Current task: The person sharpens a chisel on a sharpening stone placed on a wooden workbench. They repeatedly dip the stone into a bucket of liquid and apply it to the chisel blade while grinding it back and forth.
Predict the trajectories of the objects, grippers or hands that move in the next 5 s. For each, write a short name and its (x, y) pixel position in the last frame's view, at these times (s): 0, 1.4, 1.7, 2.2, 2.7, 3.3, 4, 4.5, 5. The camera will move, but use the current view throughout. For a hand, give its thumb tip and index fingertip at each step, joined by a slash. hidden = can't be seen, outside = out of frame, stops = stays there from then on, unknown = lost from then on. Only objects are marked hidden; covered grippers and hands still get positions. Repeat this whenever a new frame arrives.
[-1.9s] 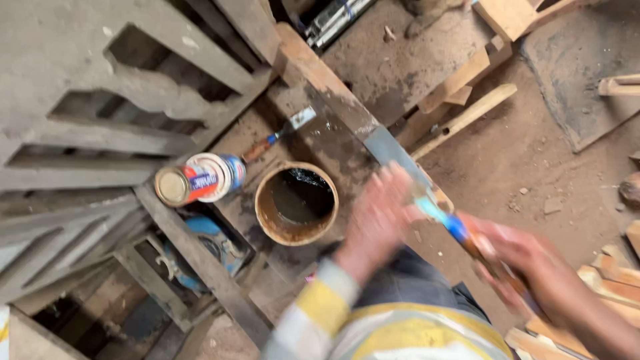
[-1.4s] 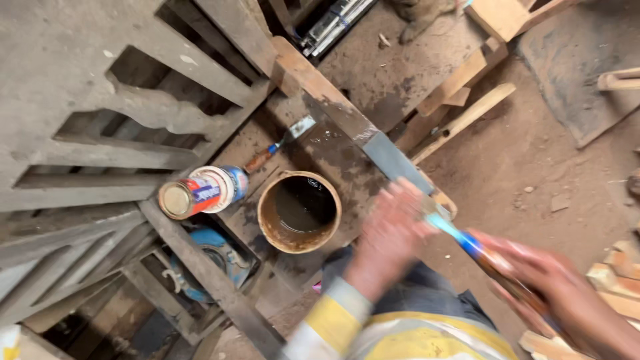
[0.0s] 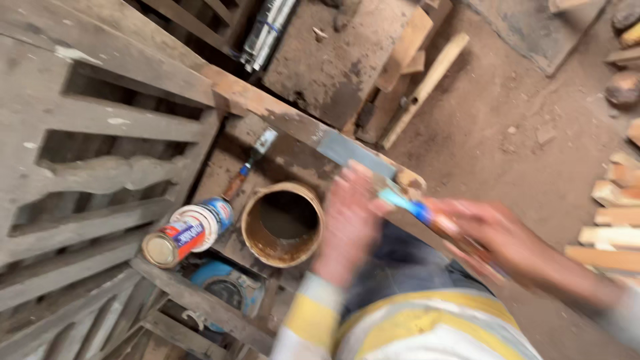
wide chisel with wooden handle and blue bands: (420, 211) (417, 186) (415, 177) (410, 170) (410, 171) (415, 178) (451, 215) (441, 218) (444, 215)
left hand: (388, 205)/(375, 179) (387, 185)/(364, 151) (383, 176)/(354, 142) (383, 171)/(358, 142) (374, 167)/(346, 136) (385, 179)/(353, 146) (412, 209)/(379, 172) (397, 214)/(378, 189) (403, 211)/(374, 180)
right hand: (446, 223)/(426, 213) (439, 192)/(420, 183) (447, 189)/(427, 181) (447, 181)/(431, 176) (446, 182)/(430, 173) (449, 190)/(435, 181) (477, 221)/(463, 206) (465, 225)/(447, 210) (468, 226)/(454, 215)

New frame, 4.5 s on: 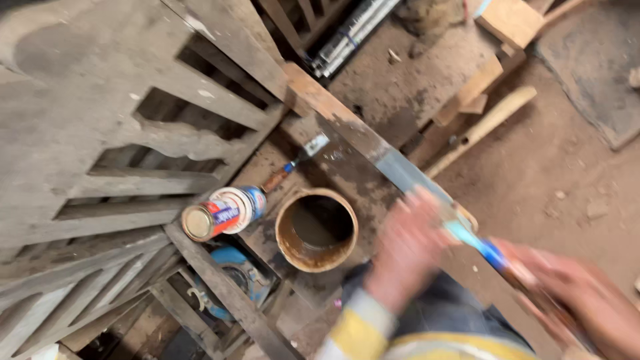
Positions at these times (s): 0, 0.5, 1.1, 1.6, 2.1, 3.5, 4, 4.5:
wide chisel with wooden handle and blue bands: (490, 253) (492, 250) (458, 221) (456, 220) (454, 214) (449, 246) (448, 253) (406, 245)
left hand: (445, 239)/(433, 210) (452, 237)/(427, 200) (427, 207)/(405, 170) (427, 209)/(405, 173) (427, 201)/(405, 163) (347, 197)/(340, 168) (321, 222)/(335, 209) (258, 262)/(283, 250)
right hand: (513, 266)/(493, 247) (515, 268)/(497, 253) (484, 236)/(466, 223) (484, 234)/(463, 222) (486, 228)/(465, 218) (497, 259)/(461, 225) (490, 253)/(455, 219) (453, 231)/(424, 204)

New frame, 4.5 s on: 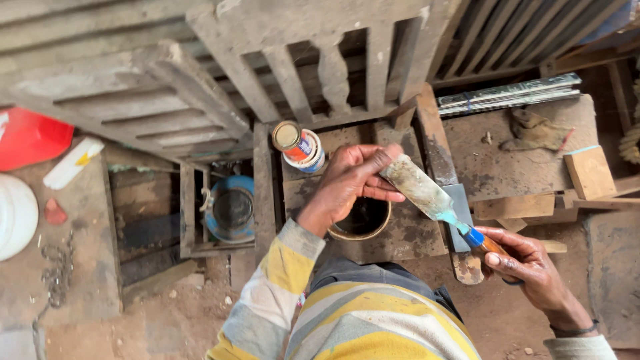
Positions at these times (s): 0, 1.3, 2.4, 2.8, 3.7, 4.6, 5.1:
wide chisel with wooden handle and blue bands: (466, 231) (317, 230) (477, 275) (484, 286) (479, 240) (472, 278) (487, 276)
left hand: (390, 152)/(401, 163) (314, 175)/(316, 175) (453, 212)/(455, 215) (442, 204)/(440, 199) (460, 217)/(460, 187) (457, 257)/(456, 221) (463, 260)/(468, 229)
right hand: (490, 258)/(475, 231) (350, 181)/(344, 184) (475, 261)/(466, 251) (482, 276)/(476, 266) (505, 261)/(484, 251) (491, 292)/(473, 286) (501, 303)/(482, 290)

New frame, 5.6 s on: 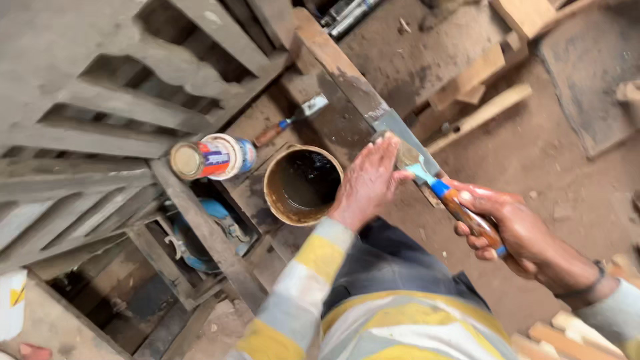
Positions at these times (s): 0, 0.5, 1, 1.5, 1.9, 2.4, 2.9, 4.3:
wide chisel with wooden handle and blue bands: (439, 188) (444, 187) (457, 184) (455, 186) (475, 198) (478, 191) (471, 177) (493, 211)
left hand: (405, 172)/(393, 137) (414, 173)/(397, 140) (429, 172)/(408, 138) (423, 171)/(408, 136) (440, 192)/(426, 162) (440, 182)/(429, 158) (438, 167)/(421, 145) (458, 196)/(438, 156)
right hand: (472, 201)/(449, 194) (483, 202)/(458, 195) (495, 200)/(469, 192) (490, 198)/(463, 192) (513, 202)/(486, 199) (518, 204)/(489, 199) (512, 188)/(480, 185) (522, 222)/(496, 214)

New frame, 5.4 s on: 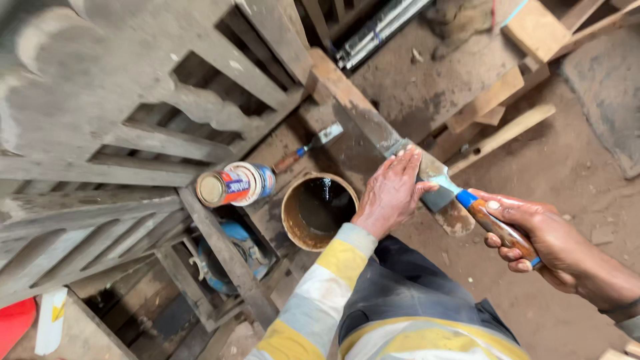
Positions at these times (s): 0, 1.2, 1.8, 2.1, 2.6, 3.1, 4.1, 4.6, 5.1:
wide chisel with wooden handle and blue bands: (465, 198) (507, 267) (529, 273) (486, 218) (488, 226) (492, 232) (484, 230) (481, 226) (479, 237)
left hand: (435, 183)/(415, 149) (467, 247)/(443, 204) (478, 246)/(458, 209) (448, 209)/(434, 183) (444, 224)/(447, 208) (446, 232)/(447, 219) (443, 226)/(444, 210) (444, 218)/(438, 193) (443, 222)/(416, 188)
right hand: (499, 211)/(477, 202) (543, 276)/(526, 270) (554, 256)/(528, 251) (530, 234)/(503, 225) (519, 229)/(496, 223) (521, 233)/(497, 224) (518, 241)/(485, 233) (514, 225)/(490, 222) (500, 231)/(477, 225)

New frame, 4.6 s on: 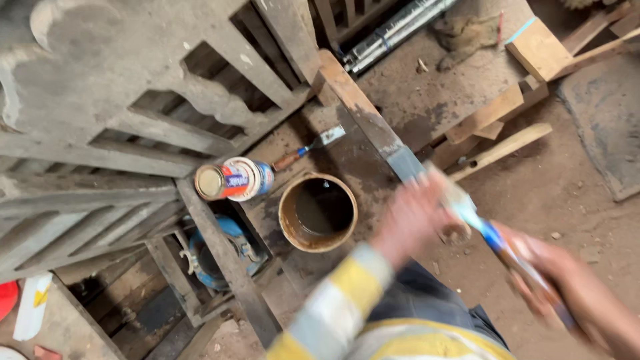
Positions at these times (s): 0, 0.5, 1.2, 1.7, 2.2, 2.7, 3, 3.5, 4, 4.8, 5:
wide chisel with wooden handle and blue bands: (490, 235) (487, 245) (506, 259) (528, 295) (524, 236) (490, 216) (489, 207) (456, 157) (467, 155) (538, 241) (472, 158)
left hand: (454, 223)/(451, 199) (452, 227)/(429, 191) (413, 194)/(391, 146) (481, 203)/(480, 192) (406, 167)/(408, 146) (426, 209)/(428, 175) (423, 206)/(426, 173) (394, 167)/(393, 137) (399, 157)/(404, 130) (461, 229)/(461, 197) (410, 159)/(408, 128)
right hand: (523, 238)/(499, 233) (509, 242)/(486, 235) (556, 279)/(512, 238) (553, 309)/(507, 265) (537, 279)/(546, 243) (509, 242)/(504, 216) (471, 211)/(459, 187) (450, 168)/(426, 150) (462, 170)/(436, 147) (507, 237)/(487, 210) (463, 172)/(442, 149)

